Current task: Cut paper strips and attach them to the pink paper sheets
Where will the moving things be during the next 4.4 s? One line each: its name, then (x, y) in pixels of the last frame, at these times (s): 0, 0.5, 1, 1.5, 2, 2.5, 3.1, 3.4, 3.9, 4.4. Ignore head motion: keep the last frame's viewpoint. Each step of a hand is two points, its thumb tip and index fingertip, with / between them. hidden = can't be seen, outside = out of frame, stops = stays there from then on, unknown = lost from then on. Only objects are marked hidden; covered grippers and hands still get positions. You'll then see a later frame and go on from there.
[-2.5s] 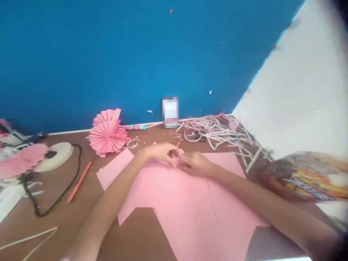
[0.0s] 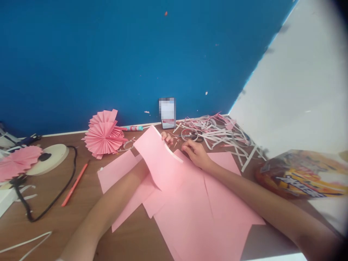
small pink paper sheet with taped edges: (159, 159) (171, 166) (173, 183) (179, 184) (186, 178) (188, 179) (182, 171) stops
thin white tape roll: (189, 135) (189, 135) (189, 135) (189, 133) (190, 134) (190, 134) (193, 131) (187, 143) (183, 140) (182, 140)
left hand: (155, 131)/(161, 139) (162, 148)/(163, 149) (161, 163)/(167, 163) (179, 158)/(181, 157) (161, 160)/(155, 160) (185, 178)/(177, 171) (181, 167)/(170, 172) (176, 159)/(169, 162) (178, 141)/(178, 141) (177, 141)/(176, 137)
right hand: (184, 147)/(185, 151) (193, 136)/(196, 147) (190, 141)/(189, 141) (191, 139)/(190, 140) (192, 139)/(191, 139) (191, 139)/(190, 140) (203, 131)/(199, 132) (197, 135)/(192, 137) (190, 140)/(188, 136) (192, 142)/(186, 139)

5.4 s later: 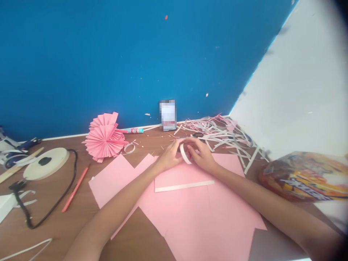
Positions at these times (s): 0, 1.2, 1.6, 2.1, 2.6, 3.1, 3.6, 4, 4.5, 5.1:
thin white tape roll: (186, 152) (182, 151) (182, 150) (180, 144) (178, 142) (175, 141) (174, 139) (174, 140) (182, 139) (183, 142)
left hand: (187, 156)/(186, 139) (185, 153)/(180, 155) (186, 154)/(185, 151) (185, 154)/(188, 146) (183, 151)/(185, 146) (184, 150)/(183, 146) (179, 148)/(183, 144) (179, 145)/(179, 139) (183, 140)/(180, 138) (175, 135)/(173, 138)
right hand: (190, 147)/(186, 139) (192, 149)/(186, 146) (191, 151)/(188, 144) (190, 150)/(188, 142) (190, 151)/(187, 143) (190, 149)/(186, 145) (191, 155)/(189, 156) (185, 156)/(182, 147) (185, 154)/(183, 146) (187, 151)/(186, 152)

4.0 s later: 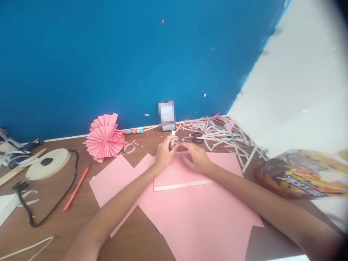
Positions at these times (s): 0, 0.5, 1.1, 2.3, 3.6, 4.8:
thin white tape roll: (172, 140) (180, 139) (181, 141) (181, 144) (201, 144) (202, 147)
left hand: (178, 145)/(178, 139) (182, 140)/(178, 138) (173, 135)/(172, 137) (166, 137)/(165, 140) unknown
right hand: (184, 155)/(180, 146) (183, 153)/(181, 145) (185, 150)/(185, 151) (184, 154)/(183, 155) (201, 142)/(202, 144) (205, 146)/(203, 148)

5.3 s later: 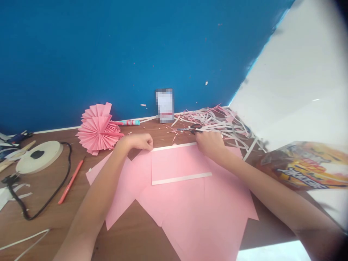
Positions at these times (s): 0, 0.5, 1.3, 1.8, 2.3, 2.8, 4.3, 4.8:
small pink paper sheet with taped edges: (179, 163) (180, 163) (174, 158) (172, 165) (169, 164) (171, 159) (174, 169) (174, 167)
left hand: (150, 150)/(148, 150) (150, 152)/(147, 150) (186, 140)/(187, 132) (185, 141)/(185, 145) (182, 143)/(181, 145) (183, 143)/(182, 145) (185, 146)/(187, 139) (174, 138)/(179, 133)
right hand: (203, 140)/(201, 139) (202, 140)/(201, 140) (193, 134)/(191, 137) (192, 140)/(189, 141) (190, 140)/(187, 141) (193, 139)/(189, 139) (195, 137)/(195, 136) (184, 144)/(188, 149)

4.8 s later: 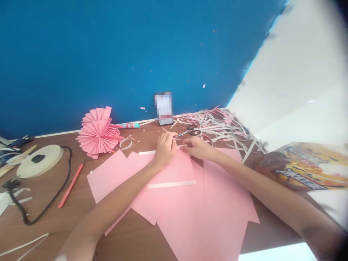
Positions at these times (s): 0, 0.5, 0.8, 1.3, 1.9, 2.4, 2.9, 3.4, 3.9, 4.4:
small pink paper sheet with taped edges: (173, 170) (186, 143) (184, 140) (168, 146) (175, 162) (165, 163) (168, 166) stops
left hand: (173, 140)/(178, 135) (154, 129)/(159, 127) (154, 129)/(155, 124) (170, 133)/(172, 129) (175, 143)/(172, 146) (171, 142)/(171, 143) (177, 146)/(177, 144) (176, 148)/(179, 142) (179, 146)/(178, 148) (179, 143)/(173, 149)
right hand: (183, 146)/(187, 151) (205, 127)/(198, 126) (202, 123)/(198, 122) (189, 138)/(187, 136) (189, 133)/(183, 138) (181, 142)/(182, 140) (182, 144)/(180, 142) (183, 145)/(181, 146) (189, 138)/(185, 138) (185, 141)/(188, 144)

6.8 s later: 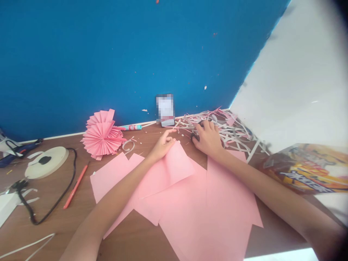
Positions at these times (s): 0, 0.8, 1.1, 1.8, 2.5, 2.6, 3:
left hand: (176, 139)/(177, 132) (177, 141)/(178, 140) (176, 140)/(177, 134) (176, 142)/(178, 133) (176, 140)/(177, 133) (175, 140)/(175, 131) (175, 139)/(176, 135)
right hand: (195, 135)/(195, 126) (193, 137)/(191, 126) (196, 136)/(195, 126) (192, 140)/(193, 132) (190, 141)/(189, 130) stops

